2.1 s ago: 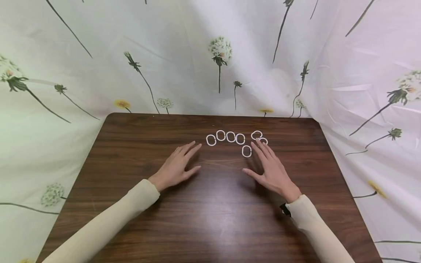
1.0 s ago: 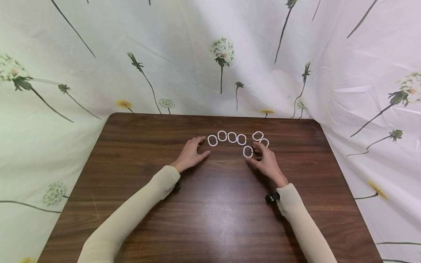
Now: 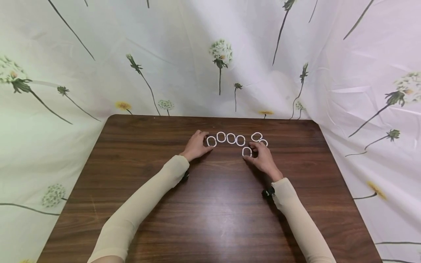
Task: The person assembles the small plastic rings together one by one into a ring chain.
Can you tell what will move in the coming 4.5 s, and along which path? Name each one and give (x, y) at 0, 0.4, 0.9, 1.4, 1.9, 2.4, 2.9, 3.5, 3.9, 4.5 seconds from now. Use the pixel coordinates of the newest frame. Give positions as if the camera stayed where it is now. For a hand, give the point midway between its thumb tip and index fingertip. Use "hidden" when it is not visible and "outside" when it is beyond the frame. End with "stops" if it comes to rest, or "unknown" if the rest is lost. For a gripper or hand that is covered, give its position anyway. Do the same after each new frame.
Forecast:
white plastic ring: (211, 141) (212, 141) (211, 143) (210, 145) (209, 145) (209, 146) (210, 147) (212, 151) (214, 153) (219, 155)
white plastic ring: (247, 152) (246, 152) (246, 152) (247, 152) (248, 155) (246, 159) (244, 159) (240, 157) (235, 155) (230, 154)
left hand: (203, 140) (204, 141) (204, 142) (203, 144) (203, 144) (199, 141) (200, 144) (202, 147) (205, 149) (210, 152)
right hand: (238, 150) (238, 150) (237, 151) (237, 151) (239, 151) (240, 154) (238, 154) (235, 153) (232, 151) (227, 150)

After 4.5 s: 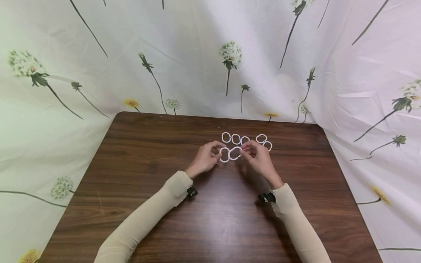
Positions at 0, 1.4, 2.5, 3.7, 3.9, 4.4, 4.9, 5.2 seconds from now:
white plastic ring: (224, 155) (231, 160) (226, 161) (225, 166) (227, 167) stops
right hand: (232, 150) (230, 151) (232, 150) (225, 153) (226, 152) (241, 144) (251, 143) (256, 143)

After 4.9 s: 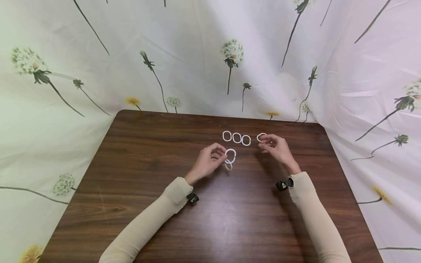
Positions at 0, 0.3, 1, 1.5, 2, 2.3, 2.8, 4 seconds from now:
white plastic ring: (268, 145) (268, 145) (268, 145) (268, 145) (268, 145) (267, 146) (265, 149) (247, 150)
right hand: (251, 142) (257, 142) (260, 143) (260, 144) (258, 144) (257, 145) (258, 145) (239, 145)

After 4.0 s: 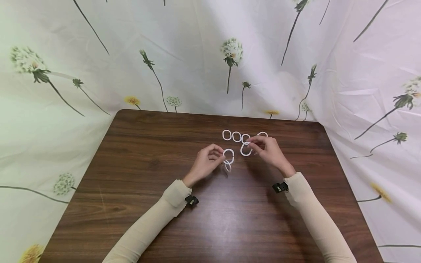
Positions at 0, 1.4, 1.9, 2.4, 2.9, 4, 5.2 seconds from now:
white plastic ring: (247, 149) (236, 150) (232, 152) (232, 153) (233, 154) (234, 150) (232, 153)
right hand: (239, 143) (231, 145) (226, 149) (225, 149) (225, 150) (229, 146) (225, 148)

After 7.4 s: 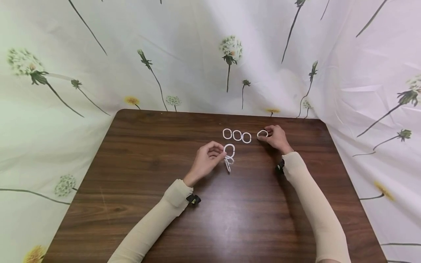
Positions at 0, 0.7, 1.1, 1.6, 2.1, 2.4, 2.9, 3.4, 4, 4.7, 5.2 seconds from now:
white plastic ring: (262, 134) (261, 139) (258, 144) (256, 147) (252, 146) (248, 146) (244, 146) (238, 146) (233, 148) stops
right hand: (253, 134) (251, 138) (248, 142) (250, 142) (247, 142) (242, 142) (239, 141) (232, 142) (229, 143) (226, 145) (225, 146)

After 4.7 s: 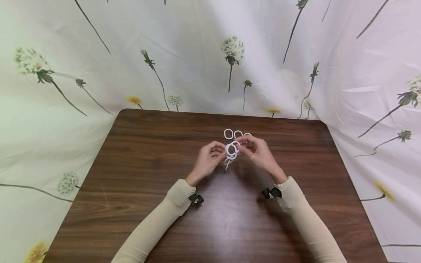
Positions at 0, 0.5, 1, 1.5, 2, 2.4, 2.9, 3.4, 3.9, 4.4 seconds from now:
white plastic ring: (231, 150) (230, 150) (230, 155) (229, 153) (227, 153) (228, 155) (226, 157) (226, 158) (226, 156) (224, 154)
white plastic ring: (233, 148) (233, 149) (229, 151) (235, 143) (232, 146) (231, 146) (230, 149) (228, 150) (226, 147) (222, 146)
left hand: (218, 151) (217, 151) (220, 154) (218, 152) (217, 151) (215, 147) (216, 147) (216, 149) (213, 148) (210, 147)
right hand: (227, 145) (226, 145) (224, 147) (231, 139) (227, 141) (227, 142) (224, 144) (224, 143) (237, 136) (241, 136)

